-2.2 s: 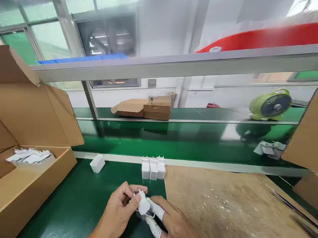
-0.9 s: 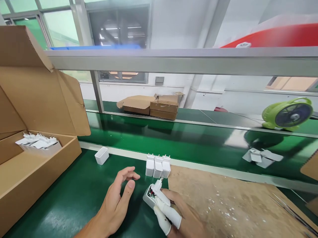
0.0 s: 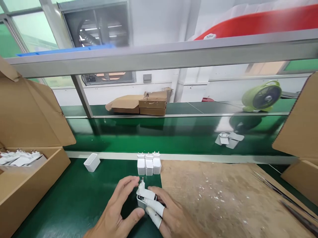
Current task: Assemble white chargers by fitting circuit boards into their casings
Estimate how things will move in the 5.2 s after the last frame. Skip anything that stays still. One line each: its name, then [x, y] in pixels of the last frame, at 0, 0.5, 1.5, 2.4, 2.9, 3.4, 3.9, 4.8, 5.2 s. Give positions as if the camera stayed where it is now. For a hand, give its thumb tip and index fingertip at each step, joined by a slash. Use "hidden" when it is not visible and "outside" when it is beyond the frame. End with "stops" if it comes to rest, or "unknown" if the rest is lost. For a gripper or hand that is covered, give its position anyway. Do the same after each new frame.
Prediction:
white charger with plug cap: [145, 198] [144, 198] [146, 200] [148, 196] [147, 203] [147, 203] [146, 202] [143, 206] [142, 205]
left hand: [137, 209]/[136, 181] [141, 220]/[136, 175] [150, 223]/[135, 182] [134, 206]/[130, 179] [148, 222]/[143, 183] [150, 223]/[138, 184] [146, 216]/[147, 188] [143, 220]/[145, 195] [143, 222]/[144, 194]
right hand: [157, 211]/[144, 196] [153, 209]/[144, 197] [152, 195]/[146, 190] [159, 209]/[144, 196] [152, 200]/[147, 189] [151, 195]/[145, 195] [152, 194]/[145, 190] [146, 198]/[146, 194] [146, 197]/[146, 193]

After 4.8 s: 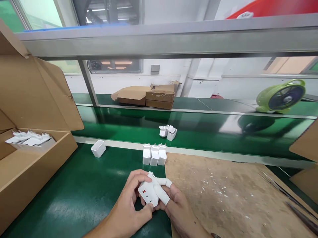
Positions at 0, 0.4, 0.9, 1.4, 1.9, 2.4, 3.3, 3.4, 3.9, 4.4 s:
white charger with plug cap: [149, 193] [148, 192] [150, 192] [152, 190] [154, 192] [153, 194] [141, 156] [141, 156] [141, 156] [141, 159]
left hand: [149, 206]/[151, 184] [148, 207]/[151, 182] [141, 179]/[151, 181] [144, 190]/[150, 173] [151, 202]/[155, 191] [148, 201]/[151, 199] [128, 147]/[123, 143] [122, 143]/[117, 137] [143, 163]/[132, 139] [151, 167]/[154, 146]
right hand: [153, 187]/[151, 183] [153, 186]/[152, 182] [153, 185]/[148, 181] [159, 192]/[160, 181] [157, 189]/[154, 188] [159, 188]/[155, 186] [174, 173]/[168, 171] [173, 173]/[167, 171] [170, 180]/[165, 167] [170, 178]/[166, 163]

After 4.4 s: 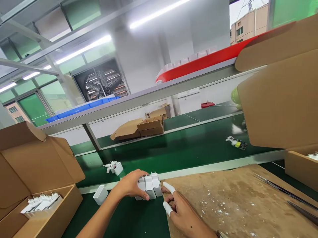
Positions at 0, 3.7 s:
left hand: [147, 200]/[148, 176] [80, 197]/[81, 189]
right hand: [168, 207]/[163, 191] [171, 214]/[162, 198]

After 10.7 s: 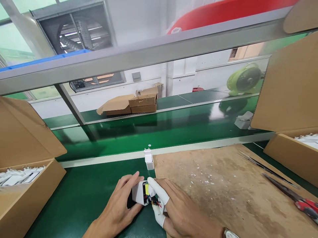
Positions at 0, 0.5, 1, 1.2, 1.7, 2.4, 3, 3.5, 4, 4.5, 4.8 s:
white charger casing: [140, 193] [147, 197] [143, 192] [142, 190] [141, 191] [139, 189] [143, 190] stops
left hand: [137, 198]/[138, 174] [143, 211]/[142, 175] [137, 198]/[140, 173] [137, 198]/[139, 173] [139, 186]/[143, 169] [125, 180]/[129, 167] [134, 189]/[138, 184] [133, 189]/[137, 185] stops
right hand: [165, 212]/[154, 202] [155, 209]/[149, 178] [155, 199]/[143, 187] [151, 196]/[139, 189] [158, 197]/[139, 186] [155, 194]/[136, 185] [152, 196]/[145, 180] [150, 196]/[144, 183] [151, 196]/[144, 186] [149, 194]/[143, 179] [148, 194]/[143, 182]

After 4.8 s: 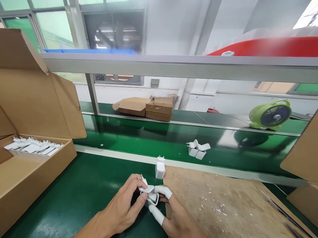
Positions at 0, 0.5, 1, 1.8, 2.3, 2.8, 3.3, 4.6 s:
white charger casing: [151, 199] [151, 197] [151, 197] [157, 198] [158, 201] [158, 203] [155, 199] [143, 177]
left hand: [143, 192]/[147, 190] [143, 196]/[152, 192] [136, 188]/[142, 172] [151, 209]/[150, 182] [153, 215]/[150, 185] [152, 216]/[153, 187] [148, 208]/[155, 189] [141, 181]/[141, 168]
right hand: [155, 204]/[152, 191] [161, 205]/[151, 190] [163, 204]/[151, 189] [165, 195]/[151, 194] [163, 194]/[152, 192] [163, 195]/[155, 191] [159, 205]/[159, 190] [172, 196]/[166, 191]

